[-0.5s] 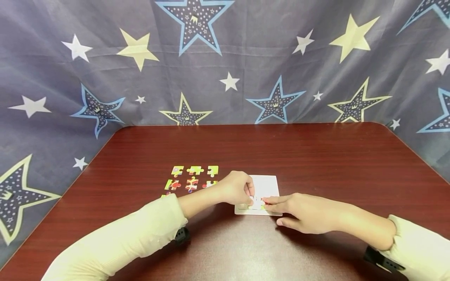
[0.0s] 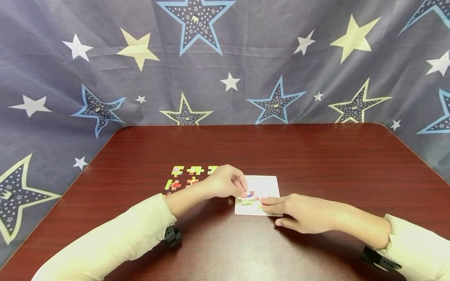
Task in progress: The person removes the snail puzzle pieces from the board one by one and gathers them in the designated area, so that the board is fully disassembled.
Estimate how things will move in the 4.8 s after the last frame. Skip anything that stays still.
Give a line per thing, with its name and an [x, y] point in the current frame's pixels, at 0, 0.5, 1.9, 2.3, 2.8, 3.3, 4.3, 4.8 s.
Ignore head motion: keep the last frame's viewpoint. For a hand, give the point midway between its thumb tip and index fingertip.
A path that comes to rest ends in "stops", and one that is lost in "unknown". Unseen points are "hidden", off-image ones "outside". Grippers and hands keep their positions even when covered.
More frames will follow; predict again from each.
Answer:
jigsaw edge piece with red, blue and green print: [248, 197] [227, 200] [191, 202] [190, 201] stops
left hand: [241, 194] [219, 196] [185, 202] [182, 201] [191, 193] [236, 194] [253, 205] [249, 208]

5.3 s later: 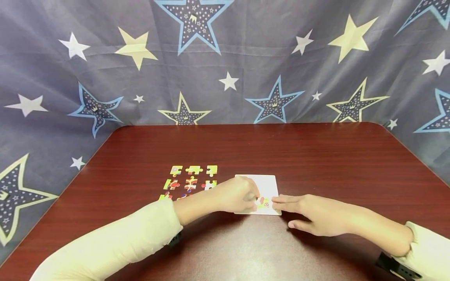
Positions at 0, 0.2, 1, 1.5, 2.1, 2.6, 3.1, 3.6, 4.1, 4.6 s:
jigsaw corner piece with green and red print: [263, 203] [263, 202] [263, 203] [263, 203] [263, 202] [247, 195] [218, 200] [211, 201] stops
left hand: [250, 203] [248, 203] [256, 200] [256, 199] [257, 198] [239, 190] [210, 195] [204, 196] [204, 202] [203, 199]
right hand: [274, 213] [273, 209] [263, 198] [263, 198] [262, 199] [256, 197] [252, 198] unknown

